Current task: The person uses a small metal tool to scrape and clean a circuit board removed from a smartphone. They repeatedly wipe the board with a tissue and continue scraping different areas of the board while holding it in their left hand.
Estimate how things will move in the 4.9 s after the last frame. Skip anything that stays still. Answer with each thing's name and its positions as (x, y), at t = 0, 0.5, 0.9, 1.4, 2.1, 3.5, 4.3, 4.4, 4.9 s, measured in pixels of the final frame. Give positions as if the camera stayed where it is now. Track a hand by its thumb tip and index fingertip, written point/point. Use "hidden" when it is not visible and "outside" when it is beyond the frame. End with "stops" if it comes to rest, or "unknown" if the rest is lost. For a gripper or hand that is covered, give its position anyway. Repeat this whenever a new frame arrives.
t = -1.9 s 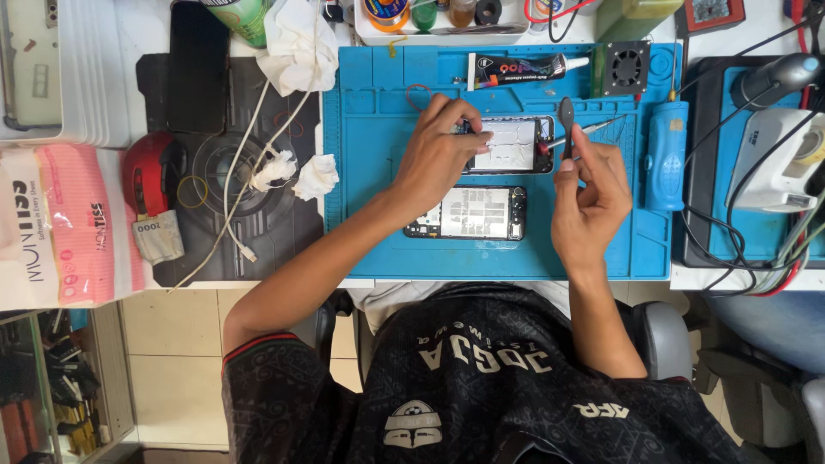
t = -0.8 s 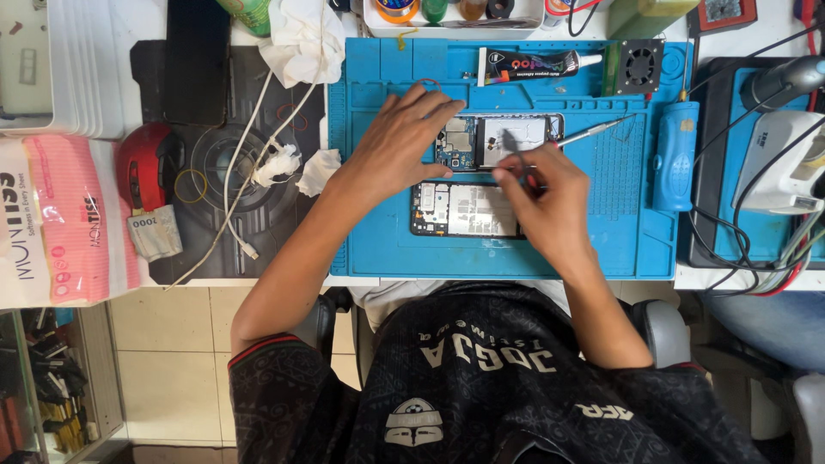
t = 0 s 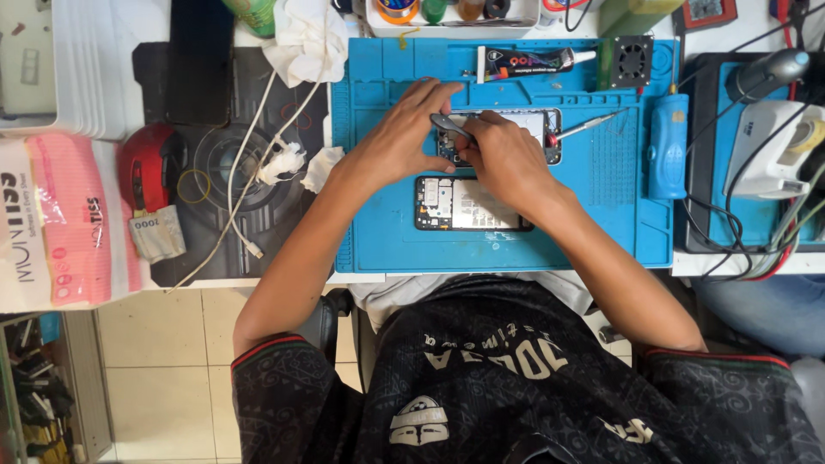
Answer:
metal pry tool with red grip: (459, 131) (451, 124) (453, 128) (464, 149) (532, 139) (503, 143) stops
left hand: (446, 173)/(461, 87) (447, 175)/(458, 87) (446, 178)/(459, 100) (443, 166)/(457, 93) (484, 144)/(490, 131) (480, 139)/(483, 124) (485, 146)/(490, 131) (479, 138)/(484, 122) (485, 148)/(487, 132)
right hand: (468, 148)/(465, 144) (469, 154)/(468, 152) (466, 145)/(464, 133) (469, 160)/(460, 145) (493, 124)/(494, 118) (506, 162)/(505, 127) stops

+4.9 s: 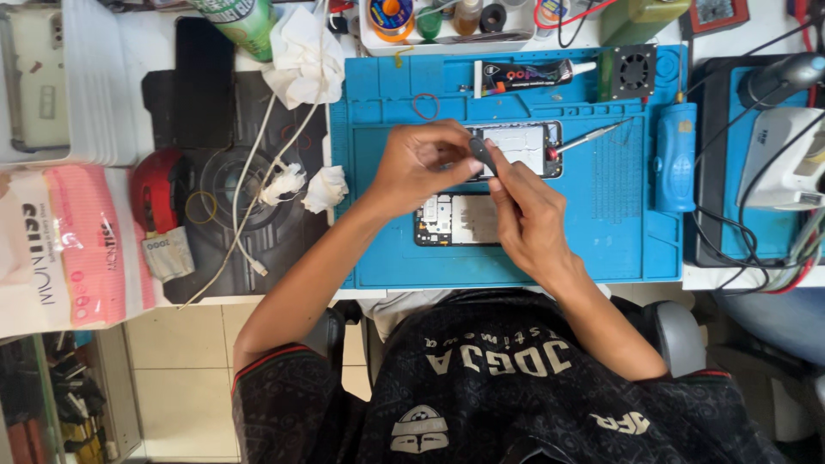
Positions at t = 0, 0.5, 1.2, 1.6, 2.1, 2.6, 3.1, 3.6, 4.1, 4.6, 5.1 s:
metal pry tool with red grip: (489, 160) (491, 165) (497, 165) (498, 169) (499, 174) (549, 152) (582, 141) (575, 143) (557, 145) (551, 149) (488, 154)
tiny phone camera module: hidden (471, 137) hidden hidden (473, 143) (482, 145) (494, 154) (504, 161) (504, 161) (504, 161) hidden
left hand: (475, 166)/(476, 151) (467, 149)/(470, 135) (475, 165)/(480, 152) (471, 162)/(476, 149) (465, 155)/(470, 144) (478, 158)/(484, 143) (498, 167)/(501, 158) (453, 139)/(463, 134) (435, 146)/(455, 142) (435, 168)/(436, 151) (436, 166)/(435, 153)
right hand: (494, 178)/(491, 142) (495, 185)/(488, 147) (501, 181)/(498, 145) (501, 186)/(500, 151) (502, 188)/(502, 152) (547, 167)/(549, 133) (576, 158)/(581, 128) (570, 161)/(573, 133) (555, 160)/(555, 135) (549, 163)/(547, 140) (471, 175)/(476, 159)

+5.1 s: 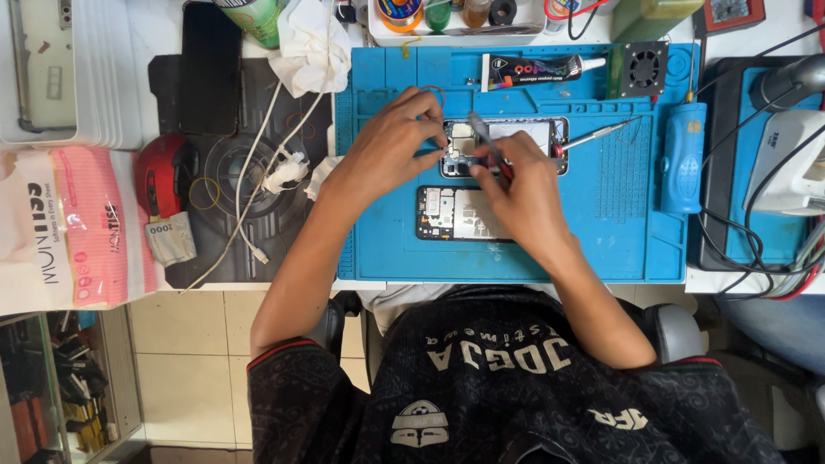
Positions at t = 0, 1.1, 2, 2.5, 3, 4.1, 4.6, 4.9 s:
metal pry tool with red grip: (491, 147) (452, 136) (442, 144) (443, 140) (452, 141) (450, 150) (444, 158) (444, 154)
left hand: (439, 158)/(438, 145) (437, 175)/(425, 130) (440, 175)/(438, 132) (440, 174)/(436, 131) (442, 176)/(445, 120) (447, 171)/(452, 123) stops
right hand: (474, 168)/(479, 152) (450, 157)/(447, 145) (442, 154)/(444, 142) (442, 151)/(442, 136) (457, 165)/(453, 127) (452, 160)/(451, 143) (460, 167)/(445, 149) (459, 162)/(447, 147)

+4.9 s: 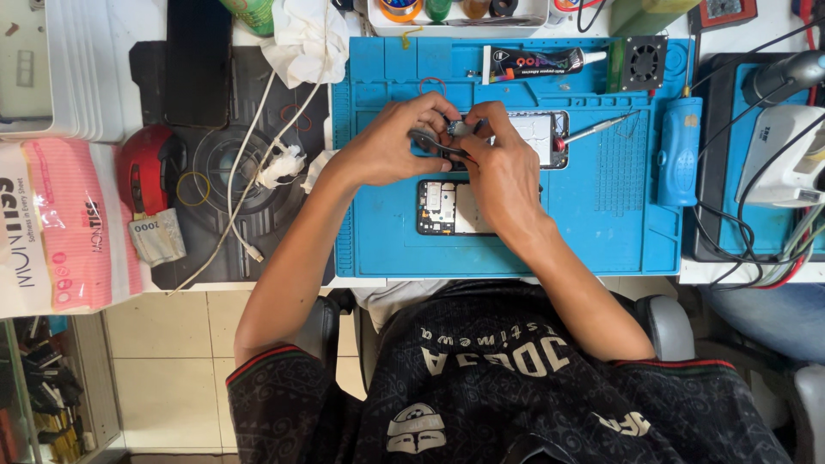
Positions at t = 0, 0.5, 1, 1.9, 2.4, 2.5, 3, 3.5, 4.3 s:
metal pry tool with red grip: (449, 150) (457, 143) (471, 154) (496, 168) (467, 174) (473, 169) (491, 166) (478, 163) (486, 166)
right hand: (464, 158)/(453, 142) (460, 156)/(459, 140) (454, 162)/(454, 138) (454, 183)/(452, 150) (441, 203)/(453, 199) (441, 194)/(449, 187) (453, 179)/(452, 150) (445, 190)/(448, 150) (443, 181)/(445, 138)

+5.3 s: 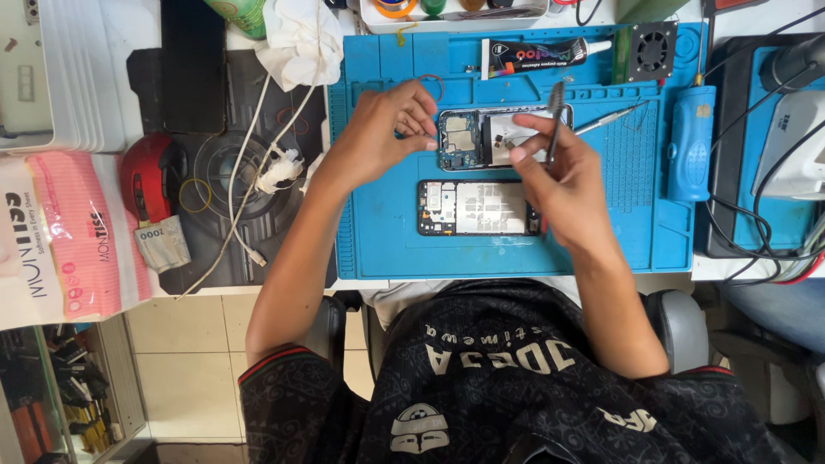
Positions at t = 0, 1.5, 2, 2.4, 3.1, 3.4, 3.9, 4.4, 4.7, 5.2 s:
metal pry tool with red grip: (552, 142) hidden (526, 120) (500, 124) (501, 127) (496, 131) (500, 129) (509, 135) (508, 128) (509, 136)
left hand: (434, 143)/(430, 117) (474, 129)/(477, 126) (472, 123)/(482, 123) (471, 127)/(483, 119) (468, 123)/(480, 116) (463, 118)/(478, 110) (468, 127)/(480, 121) (460, 117)/(472, 111) (473, 130)/(484, 125) (474, 131)/(484, 127)
right hand: (515, 156)/(518, 123) outside (549, 145)/(538, 116) (515, 152)/(508, 118) (515, 154)/(508, 121) (511, 160)/(506, 126) (513, 156)/(510, 123) (519, 157)/(516, 127) (517, 155)/(517, 125) (518, 163)/(519, 135)

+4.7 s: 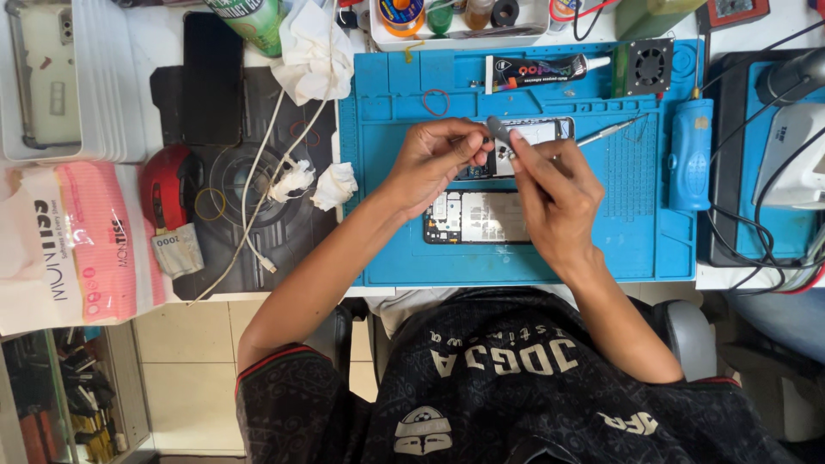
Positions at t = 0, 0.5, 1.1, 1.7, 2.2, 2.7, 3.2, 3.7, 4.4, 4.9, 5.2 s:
metal pry tool with red grip: (505, 138) (506, 146) (502, 156) (600, 141) (585, 148) (586, 145) (593, 143) (584, 142) (579, 143) stops
blue phone circuit board: (473, 168) (473, 168) (473, 168) (473, 168) (473, 168) (473, 168) (473, 168) (473, 168) (468, 151) (466, 153) (461, 154)
left hand: (473, 140)/(483, 135) (474, 142)/(484, 137) (473, 146)/(482, 142) (482, 138)/(484, 133) (483, 135)/(484, 127) (523, 149)/(530, 139) (469, 164)/(481, 108) (458, 183)/(461, 109) (461, 185)/(465, 115) (461, 185)/(463, 117) (459, 188)/(468, 132)
right hand: (515, 164)/(513, 135) (516, 172)/(516, 144) (515, 178)/(515, 151) (601, 163)/(608, 137) (588, 166)/(593, 140) (590, 163)/(593, 141) (596, 160)/(599, 138) (588, 161)/(592, 138) (583, 161)/(587, 139) stops

